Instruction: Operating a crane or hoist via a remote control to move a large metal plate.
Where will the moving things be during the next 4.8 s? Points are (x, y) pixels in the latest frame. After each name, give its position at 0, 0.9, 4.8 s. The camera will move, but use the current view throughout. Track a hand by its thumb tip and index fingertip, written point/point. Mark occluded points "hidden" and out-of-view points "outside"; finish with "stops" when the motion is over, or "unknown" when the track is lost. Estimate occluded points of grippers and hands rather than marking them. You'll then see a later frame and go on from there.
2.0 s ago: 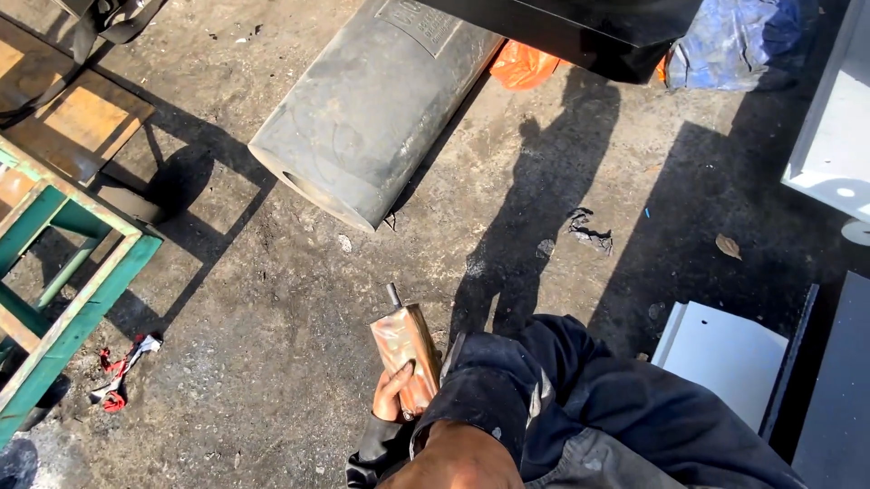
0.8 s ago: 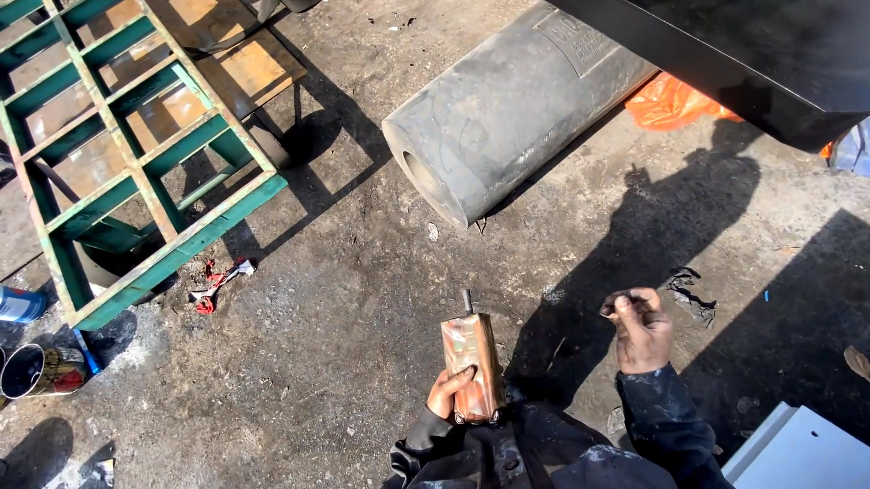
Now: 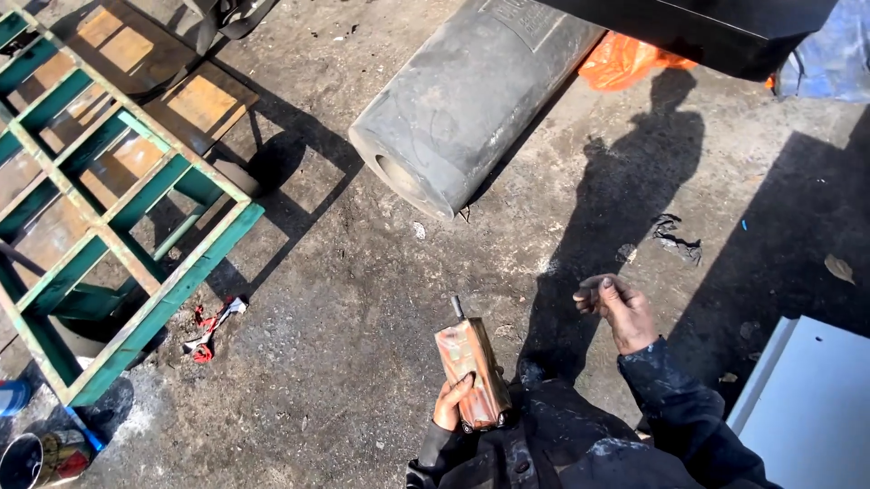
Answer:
plastic-wrapped orange crane remote control: (472, 371) (464, 394) outside
left hand: (467, 384)/(473, 372) (458, 409)/(467, 393) outside
right hand: (602, 283)/(586, 285) (775, 290)/(735, 294) unknown

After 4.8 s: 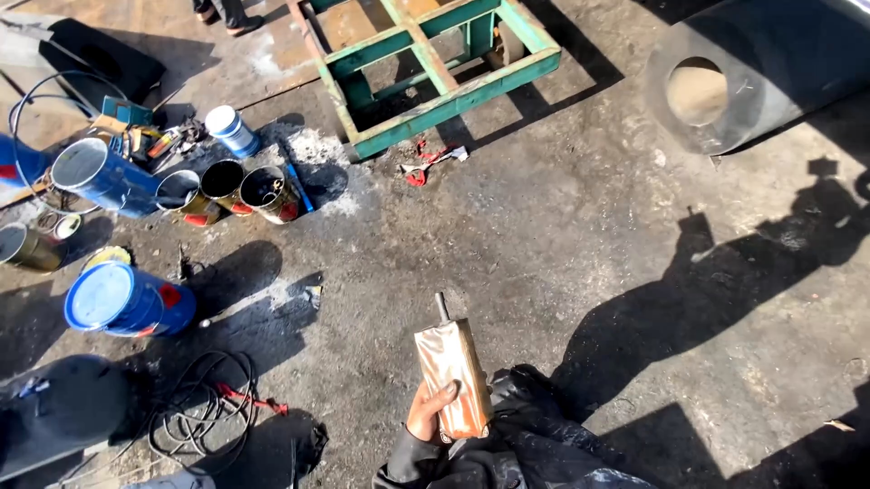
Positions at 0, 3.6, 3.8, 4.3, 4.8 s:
plastic-wrapped orange crane remote control: (453, 378) (178, 455) (181, 468) (230, 488) outside
left hand: (450, 391)/(455, 373) (164, 471)/(186, 448) (172, 470)/(193, 452) (221, 473)/(240, 459) (235, 477)/(258, 458)

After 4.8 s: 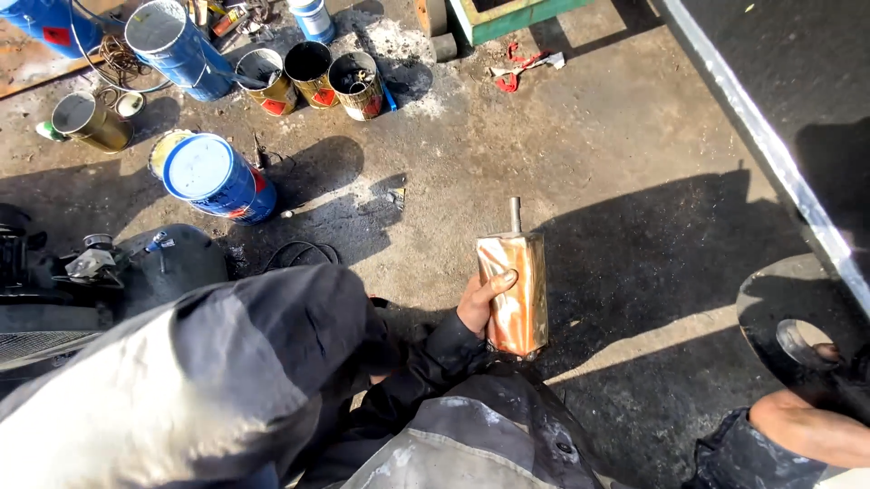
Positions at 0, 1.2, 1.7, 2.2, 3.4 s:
plastic-wrapped orange crane remote control: (514, 293) (511, 263) (510, 264) (503, 272) (458, 270)
large dark metal plate with lifting lug: hidden (781, 145) (759, 148) (751, 151) (721, 218)
left hand: (496, 279)/(506, 269) (502, 248)/(515, 242) (506, 247)/(510, 243) (500, 255)/(503, 253) (443, 240)/(453, 245)

